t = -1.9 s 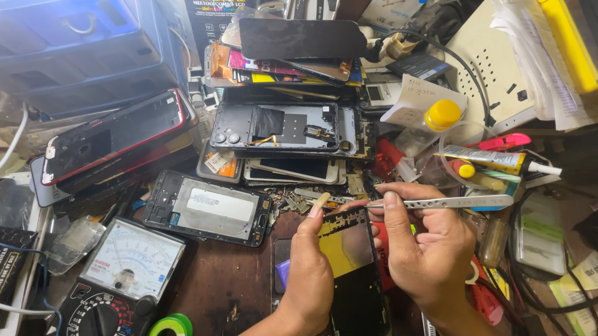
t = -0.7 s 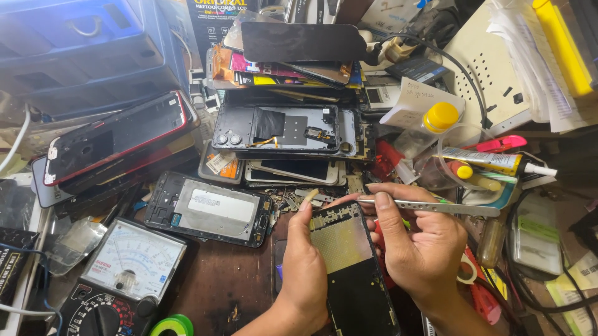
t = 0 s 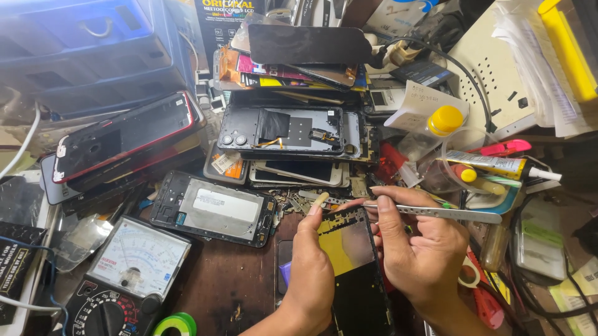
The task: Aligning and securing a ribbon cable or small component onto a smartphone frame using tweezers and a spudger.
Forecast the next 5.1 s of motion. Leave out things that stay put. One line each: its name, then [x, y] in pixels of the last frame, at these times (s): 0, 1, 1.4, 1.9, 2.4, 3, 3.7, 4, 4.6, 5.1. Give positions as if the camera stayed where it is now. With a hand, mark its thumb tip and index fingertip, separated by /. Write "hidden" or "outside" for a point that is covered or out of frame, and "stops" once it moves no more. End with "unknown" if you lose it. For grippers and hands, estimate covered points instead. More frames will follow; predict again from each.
perforated metal hand tool: [432, 212] [437, 200] [443, 205] [428, 209] [428, 210] [431, 213] [430, 213] [431, 209] [430, 206] [430, 211]
left hand: [319, 208]/[362, 197] [322, 213]/[367, 200] [306, 203]/[359, 195] [307, 204]/[359, 195] [312, 205]/[358, 197] [317, 210]/[359, 199] [311, 203]/[362, 198] stops
right hand: [385, 198]/[380, 190] [393, 197]/[384, 194] [393, 194]/[387, 186] [378, 199]/[373, 197] [379, 198]/[373, 197] [385, 198]/[380, 195] [380, 198]/[370, 200] [381, 199]/[374, 198] stops

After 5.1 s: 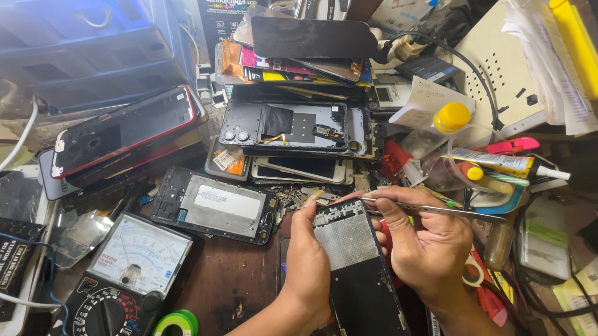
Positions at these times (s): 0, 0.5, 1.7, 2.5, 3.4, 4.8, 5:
perforated metal hand tool: [435, 209] [436, 199] [439, 196] [431, 206] [414, 230] [473, 207] [481, 202]
left hand: [312, 202]/[365, 195] [320, 204]/[372, 200] [308, 200]/[365, 194] [303, 200]/[359, 193] [301, 199]/[350, 190] [303, 195]/[360, 190] [298, 196]/[359, 191]
right hand: [383, 198]/[378, 195] [385, 193]/[379, 195] [389, 194]/[382, 193] [379, 203]/[377, 201] [371, 205]/[362, 200] [417, 194]/[414, 187] [428, 198]/[412, 193]

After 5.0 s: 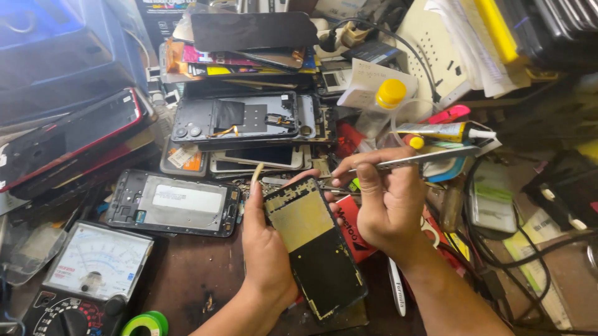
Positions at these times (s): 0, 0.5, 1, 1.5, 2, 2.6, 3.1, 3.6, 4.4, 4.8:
black and silver phone screen panel: [313, 243] [317, 250] [311, 244] [301, 246] [275, 243] [287, 253] [282, 266] [301, 250] [311, 248] [299, 249]
perforated metal hand tool: [411, 161] [378, 174] [402, 140] [353, 182] [403, 201] [372, 232] [385, 216] [424, 208] [379, 213] [346, 206]
red Meetoo card with purple end: [349, 231] [349, 231] [349, 231] [349, 231] [349, 231] [349, 231] [314, 227] [317, 215] [304, 217] [284, 223]
left hand: [256, 184]/[315, 172] [255, 189]/[317, 177] [238, 188]/[305, 169] [232, 191]/[291, 173] [187, 228]/[241, 183] [222, 267]/[236, 214] [280, 284]/[243, 223] [310, 274]/[261, 230] [304, 290]/[287, 247] [300, 281]/[285, 247]
right hand: [364, 164]/[355, 163] [353, 173]/[351, 178] [364, 158]/[358, 161] [357, 212]/[358, 218] [386, 217]/[372, 219] [331, 237]/[321, 230] [348, 224]/[336, 220] [385, 205]/[375, 198] [344, 217]/[342, 213] [312, 213]/[314, 210]

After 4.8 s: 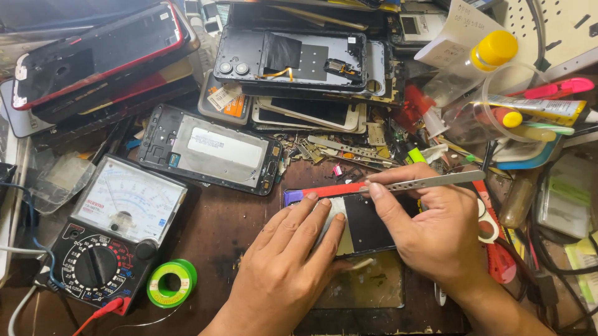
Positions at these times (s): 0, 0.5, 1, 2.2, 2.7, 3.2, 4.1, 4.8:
perforated metal hand tool: [420, 184] [410, 184] [410, 184] [411, 185] [415, 187] [419, 191] [410, 198] [412, 197]
right hand: [376, 185]/[376, 182] [366, 187]/[365, 183] [365, 188]/[363, 183] [368, 187]/[370, 182] [372, 186]/[374, 183] [369, 189]/[366, 184] [369, 191]/[367, 186] [366, 190]/[360, 185]

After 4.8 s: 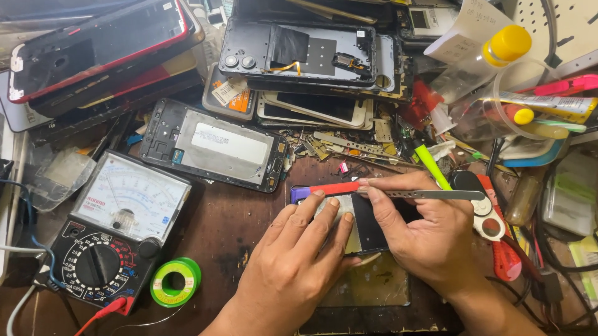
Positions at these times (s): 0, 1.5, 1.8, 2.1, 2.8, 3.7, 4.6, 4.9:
perforated metal hand tool: [421, 194] [432, 193] [435, 190] [434, 192] [433, 193] [423, 196] [429, 193] [437, 191]
right hand: [374, 188]/[368, 182] [386, 186]/[382, 180] [389, 185]/[383, 178] [388, 185]/[382, 178] [387, 186]/[382, 179] [376, 188]/[369, 181] [379, 185]/[375, 182] [387, 183]/[381, 179]

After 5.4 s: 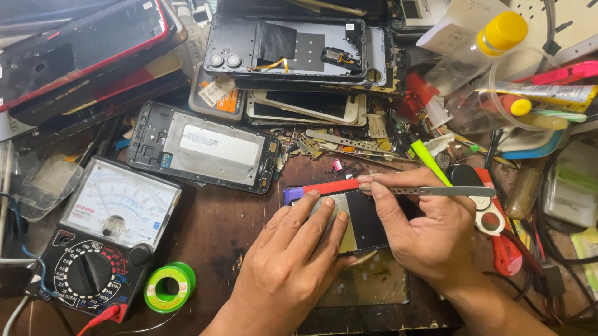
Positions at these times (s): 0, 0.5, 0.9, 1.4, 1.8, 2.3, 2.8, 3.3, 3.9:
perforated metal hand tool: [427, 190] [423, 190] [418, 190] [417, 193] [420, 193] [421, 191] [414, 192] [419, 185] [419, 175]
right hand: [378, 182]/[373, 179] [373, 182]/[369, 180] [368, 184]/[366, 182] [371, 184]/[364, 179] [373, 182]/[369, 179] [373, 184]/[366, 181] [365, 185]/[362, 180] [372, 179]/[370, 175] [370, 179]/[369, 176]

